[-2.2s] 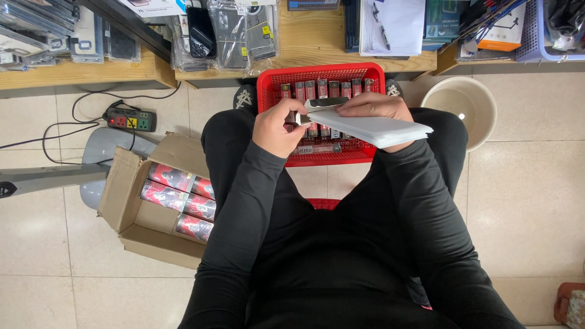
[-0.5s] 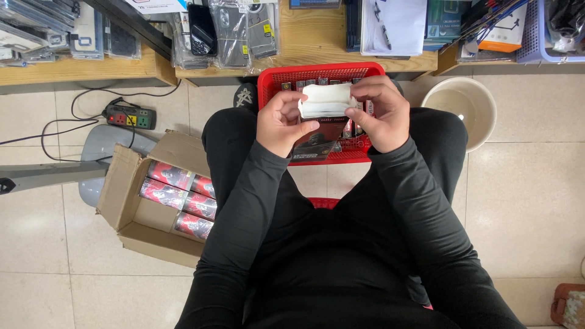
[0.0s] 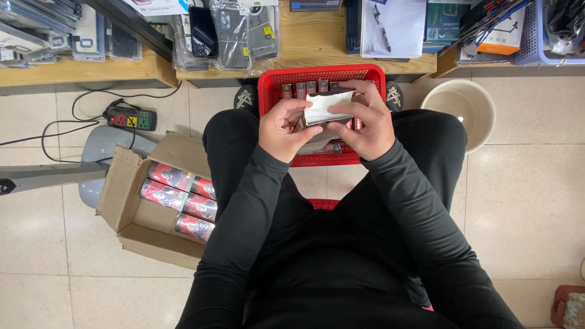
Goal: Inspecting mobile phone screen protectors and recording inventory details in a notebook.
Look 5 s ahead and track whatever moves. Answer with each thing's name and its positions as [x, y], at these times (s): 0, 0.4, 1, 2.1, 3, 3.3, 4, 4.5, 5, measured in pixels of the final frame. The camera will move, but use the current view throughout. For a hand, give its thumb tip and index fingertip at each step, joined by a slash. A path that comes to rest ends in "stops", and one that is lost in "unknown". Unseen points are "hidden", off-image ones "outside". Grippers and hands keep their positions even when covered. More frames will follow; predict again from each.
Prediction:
red gorilla screen protector box: [322, 128] [323, 133] [326, 148] [324, 154] [322, 138] [301, 127] [297, 114] [289, 127] [264, 170]
white lined notebook: [392, 28] [392, 28] [392, 28] [392, 28] [392, 28] [392, 28] [398, 13] [390, 13] [366, 62]
clear and black pen: [381, 28] [381, 28] [381, 28] [381, 28] [381, 28] [381, 28] [384, 10] [381, 23] [396, 65]
left hand: [324, 131]/[310, 102] [324, 130]/[309, 99] [313, 120]/[308, 111] [303, 114]/[316, 125] [338, 135]/[312, 90] [297, 106]/[287, 84] [281, 94]/[286, 78] [280, 104]/[277, 90] [267, 150]/[261, 117]
right hand: [328, 121]/[330, 109] [327, 122]/[329, 110] [345, 107]/[339, 106] [339, 121]/[334, 119] [341, 98]/[335, 90] [360, 35]/[360, 33] [385, 45]/[382, 21] [388, 44]/[380, 36] [410, 85]/[396, 72]

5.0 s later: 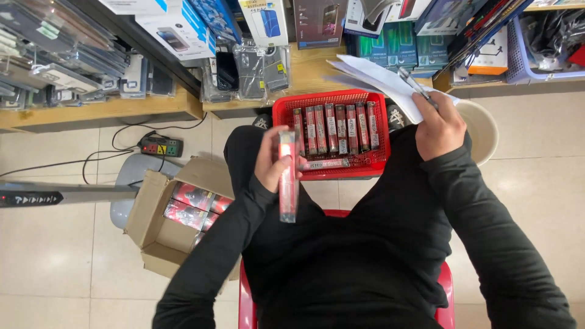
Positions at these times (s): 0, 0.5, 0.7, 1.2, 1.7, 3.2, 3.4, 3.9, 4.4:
red gorilla screen protector box: [288, 176] [256, 179] [259, 181] [259, 191] stops
white lined notebook: [388, 85] [378, 144] [364, 142] [338, 185] [308, 169] [339, 162] [340, 177] [362, 208] [364, 212]
clear and black pen: [418, 89] [449, 163] [421, 183] [383, 199] [293, 245] [418, 164] [385, 215] [404, 222] [417, 236]
left hand: [291, 159]/[287, 129] [275, 160]/[243, 140] [266, 162]/[234, 137] [252, 176]/[227, 154] [273, 175]/[286, 151] [329, 172]/[320, 158] [332, 183]/[325, 171] [347, 220]/[347, 197] [345, 223]/[349, 202]
right hand: [428, 109]/[416, 95] [443, 165]/[448, 158] [414, 183]/[421, 178] [393, 199]/[390, 188] [316, 238]/[309, 235] [378, 197]/[416, 161] [386, 217]/[383, 202] [421, 218]/[409, 209] [406, 208]/[416, 193]

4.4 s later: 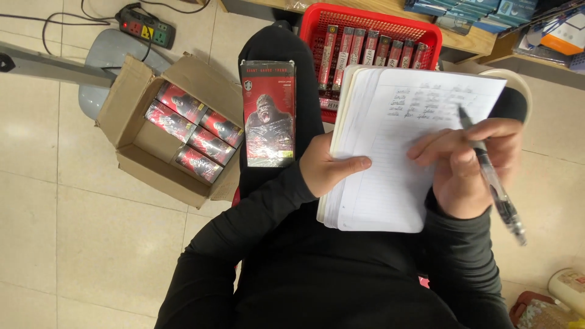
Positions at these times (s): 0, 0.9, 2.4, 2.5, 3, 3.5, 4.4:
white lined notebook: [405, 148] [392, 169] [392, 167] [392, 167] [391, 172] stops
clear and black pen: [491, 175] [432, 188] [430, 189] [434, 191] [430, 197] [433, 200] [433, 202]
left hand: [370, 161]/[375, 139] [376, 178]/[363, 175] [372, 179]/[359, 177] [371, 180]/[359, 178] [371, 185]/[359, 183] [371, 188]/[359, 186] [371, 190]/[359, 188]
right hand: [462, 147]/[473, 133] [399, 151]/[401, 159] [399, 153]/[401, 161] [400, 155]/[401, 162] [399, 157]/[399, 167] [404, 159]/[403, 169] [406, 159]/[407, 173]

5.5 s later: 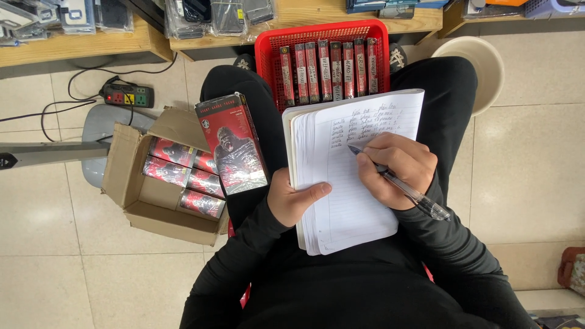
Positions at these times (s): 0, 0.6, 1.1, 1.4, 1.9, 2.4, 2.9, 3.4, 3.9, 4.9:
right hand: [360, 153]/[364, 162] [359, 155]/[362, 163] [362, 153]/[363, 162] [361, 152]/[364, 163] [361, 154]/[365, 165] [366, 151]/[370, 164] [371, 149]/[375, 160] [370, 151]/[373, 161] [369, 151]/[374, 163] [375, 150]/[379, 163]

